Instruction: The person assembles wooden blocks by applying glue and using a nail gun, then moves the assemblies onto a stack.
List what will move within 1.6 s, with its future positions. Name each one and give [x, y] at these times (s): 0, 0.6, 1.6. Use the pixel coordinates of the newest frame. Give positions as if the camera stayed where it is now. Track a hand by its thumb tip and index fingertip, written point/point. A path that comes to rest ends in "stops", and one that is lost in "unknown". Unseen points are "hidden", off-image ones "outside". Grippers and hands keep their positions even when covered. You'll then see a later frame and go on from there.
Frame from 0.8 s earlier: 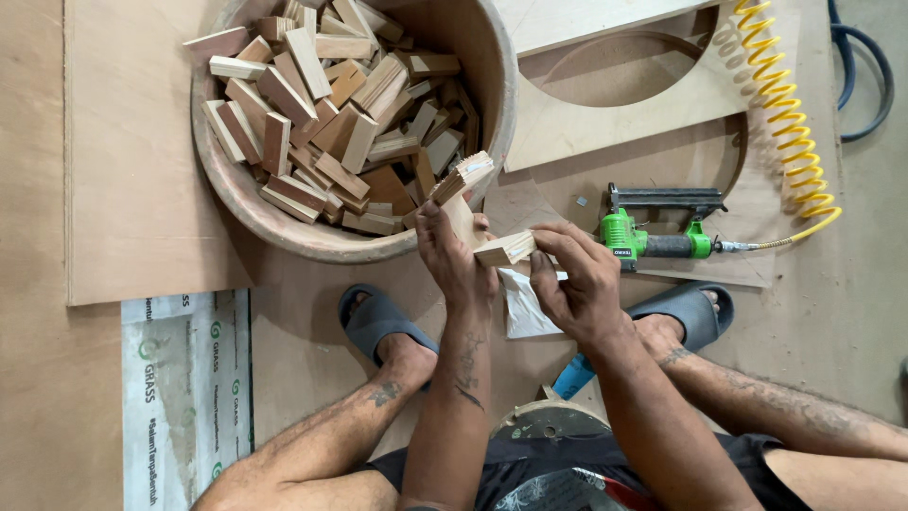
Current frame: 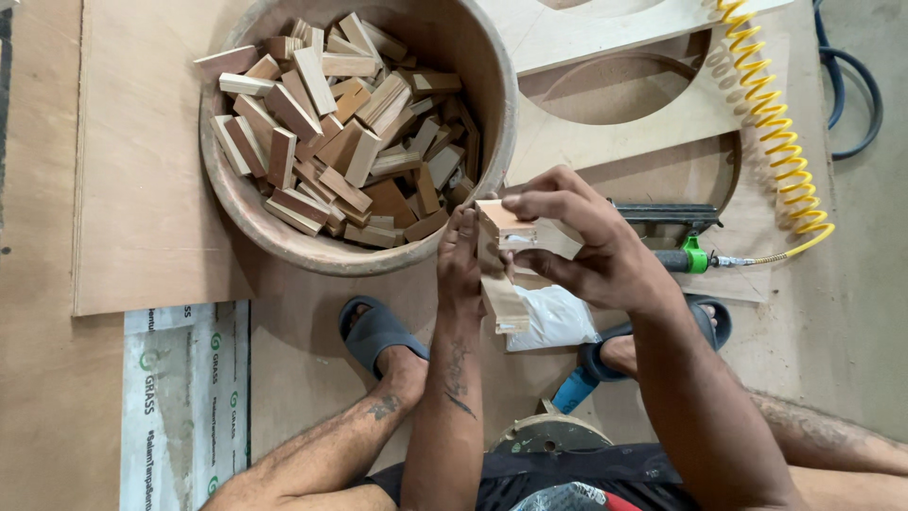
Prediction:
wooden block assembly with glued ends: [511, 263] [514, 265] [279, 207]
left hand: [471, 212]/[486, 207] [493, 214]/[507, 209] [298, 244]/[258, 235]
right hand: [516, 256]/[509, 209] [528, 254]/[539, 235] [389, 161]/[396, 142]

